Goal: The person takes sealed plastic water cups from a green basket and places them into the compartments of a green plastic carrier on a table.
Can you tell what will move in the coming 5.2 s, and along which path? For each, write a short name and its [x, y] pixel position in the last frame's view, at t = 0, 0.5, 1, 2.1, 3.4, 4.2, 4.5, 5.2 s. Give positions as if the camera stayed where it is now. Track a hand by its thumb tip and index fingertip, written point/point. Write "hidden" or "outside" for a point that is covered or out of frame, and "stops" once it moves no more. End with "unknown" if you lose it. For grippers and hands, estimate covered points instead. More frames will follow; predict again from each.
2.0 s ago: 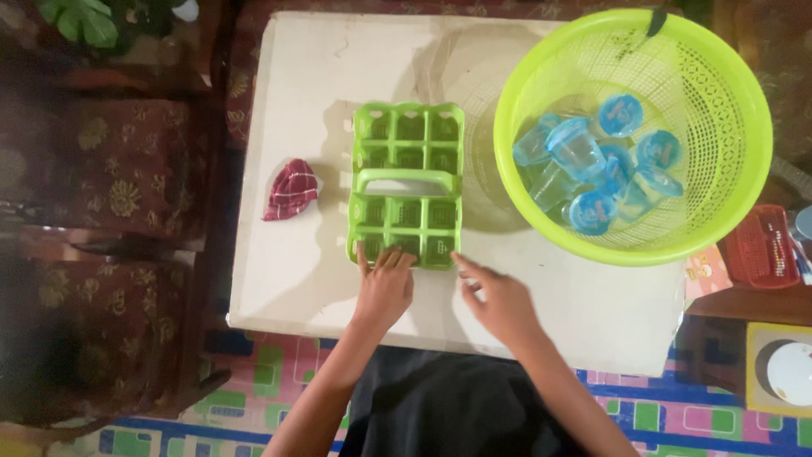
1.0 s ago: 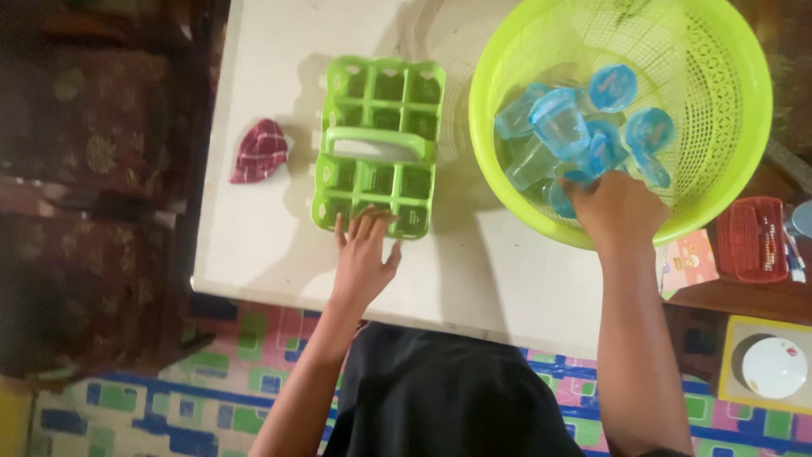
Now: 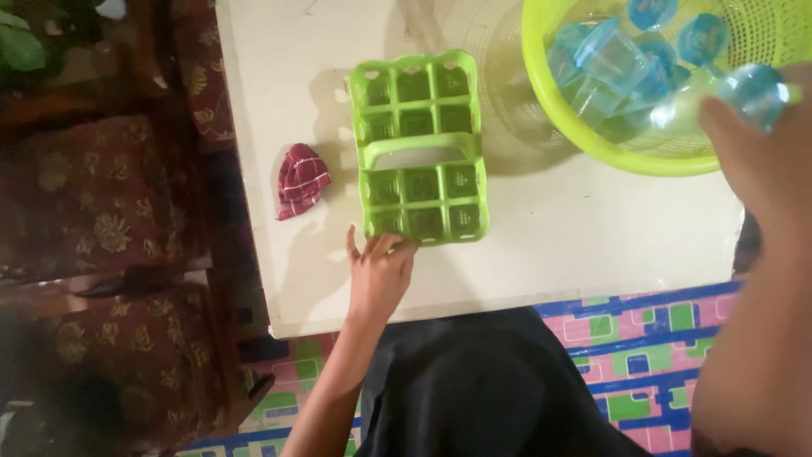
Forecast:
sealed water cup with blue lid: [742, 99] [471, 222] [471, 220] [474, 217] [474, 213] stops
left hand: [408, 249]/[416, 247] [445, 250]/[434, 200] [454, 249]/[445, 197] [459, 243]/[445, 203] [456, 238]/[448, 212] [455, 234]/[452, 205] [462, 238]/[454, 201] [456, 242]/[447, 192]
right hand: [706, 105]/[763, 80] [452, 228]/[496, 208] [465, 238]/[508, 201] [480, 241]/[492, 204] [483, 234]/[486, 200] [482, 230]/[490, 204] [480, 236]/[487, 191] [479, 237]/[494, 180]

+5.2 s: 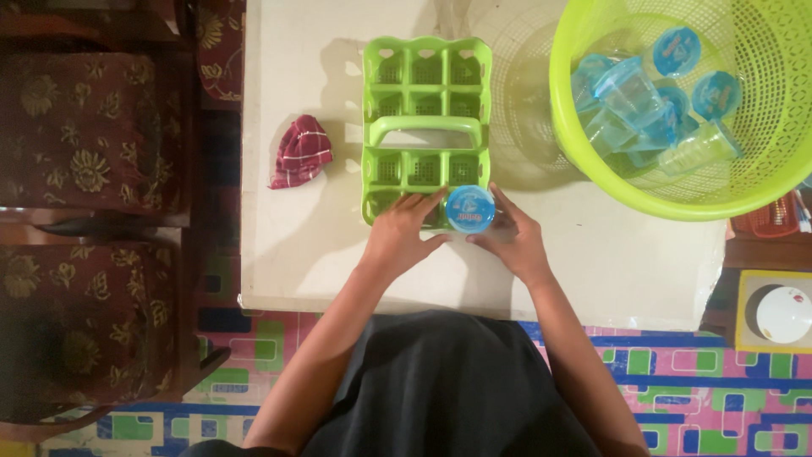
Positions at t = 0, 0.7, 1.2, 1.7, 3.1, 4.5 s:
sealed water cup with blue lid: [628, 93] [628, 93] [628, 93] [628, 93] [631, 130] [407, 209]
left hand: [446, 240]/[446, 188] [389, 224]/[373, 192] [386, 223]/[375, 192] [375, 230]/[362, 181] [422, 219]/[421, 175] [401, 232]/[393, 196]
right hand: [469, 239]/[493, 185] [468, 224]/[485, 193] [467, 225]/[483, 193] [548, 255]/[549, 238] [612, 178]/[644, 103] [412, 238]/[405, 182]

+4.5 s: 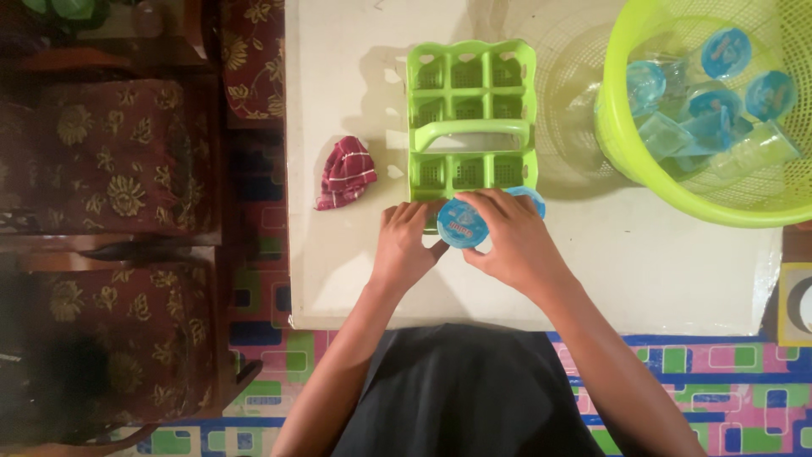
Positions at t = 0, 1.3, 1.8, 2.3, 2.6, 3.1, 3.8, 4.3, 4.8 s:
left hand: [449, 241]/[441, 206] [466, 236]/[448, 202] [463, 237]/[446, 197] [461, 242]/[445, 192] [464, 238]/[447, 193] [467, 245]/[445, 196] [469, 243]/[445, 197] [464, 235]/[446, 193] [465, 234]/[450, 195]
right hand: [466, 250]/[461, 194] [471, 247]/[487, 193] [474, 245]/[490, 193] [474, 244]/[491, 189] [473, 244]/[485, 197] [478, 239]/[490, 192] [483, 236]/[510, 171] [487, 238]/[517, 171] [502, 231]/[535, 179]

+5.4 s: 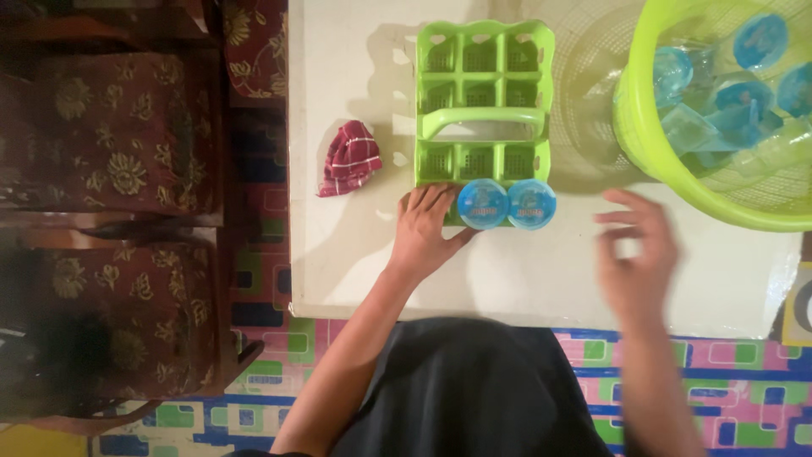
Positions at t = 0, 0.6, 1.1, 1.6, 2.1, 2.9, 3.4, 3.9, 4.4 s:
sealed water cup with blue lid: [671, 74] [654, 60] [638, 64] [678, 82] [743, 149] [434, 199] [432, 204] stops
left hand: [476, 230]/[461, 189] [471, 250]/[435, 168] [449, 279]/[367, 233] [410, 257]/[342, 204] [386, 225]/[363, 185] [422, 229]/[417, 185] [419, 235]/[412, 180] [423, 232]/[424, 186] [427, 232]/[423, 185]
right hand: [607, 231]/[614, 197] [634, 82]/[661, 38] [621, 83]/[628, 55] [677, 110]/[674, 63] [702, 214]/[741, 179] [419, 221]/[428, 152] [414, 228]/[431, 161] [451, 269]/[453, 242] [445, 242]/[502, 189]

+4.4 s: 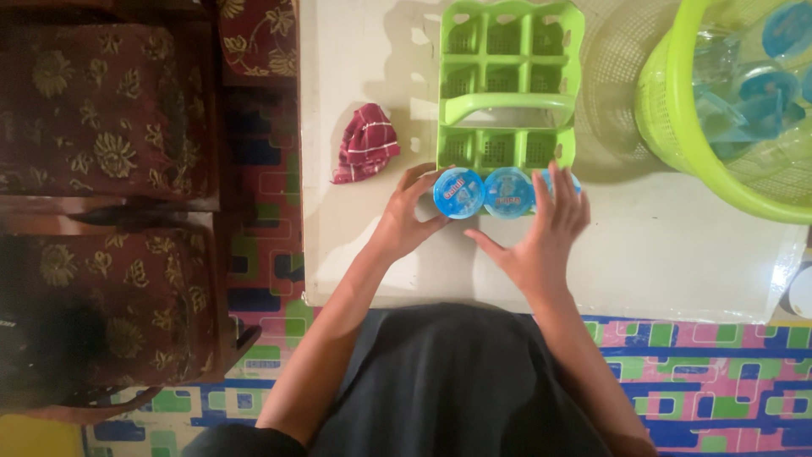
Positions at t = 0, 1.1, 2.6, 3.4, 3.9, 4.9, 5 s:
sealed water cup with blue lid: [458, 193] [457, 192] [456, 190] [456, 189] [453, 186] [477, 190] [475, 193]
left hand: [451, 219]/[448, 169] [445, 219]/[440, 164] [445, 216]/[439, 170] [458, 220]/[441, 161] [461, 216]/[441, 164] [508, 222]/[499, 147] [508, 226]/[500, 147]
right hand: [472, 229]/[539, 176] [471, 220]/[541, 142] [467, 220]/[528, 132] [483, 219]/[530, 143] [494, 224]/[502, 161] [517, 215]/[522, 158] [519, 217]/[526, 154]

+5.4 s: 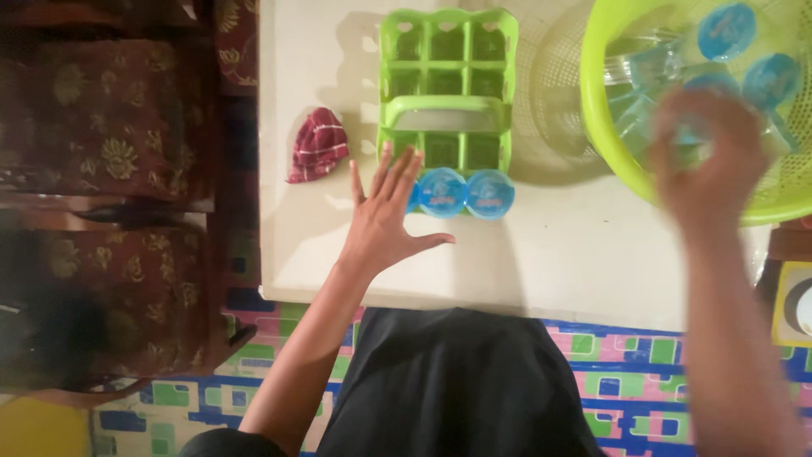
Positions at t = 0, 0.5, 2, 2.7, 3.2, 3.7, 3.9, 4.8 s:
sealed water cup with blue lid: [650, 65] [633, 57] [386, 151] [385, 154] stops
left hand: [454, 244]/[416, 150] [454, 247]/[384, 181] [359, 173]/[364, 149] [372, 165]/[368, 144] [376, 167]/[371, 144] [374, 160]/[371, 148] [370, 153]/[368, 146] [371, 154]/[369, 139]
right hand: [657, 125]/[659, 112] [611, 84]/[646, 34] [371, 167]/[401, 129] [412, 157]/[414, 136] stops

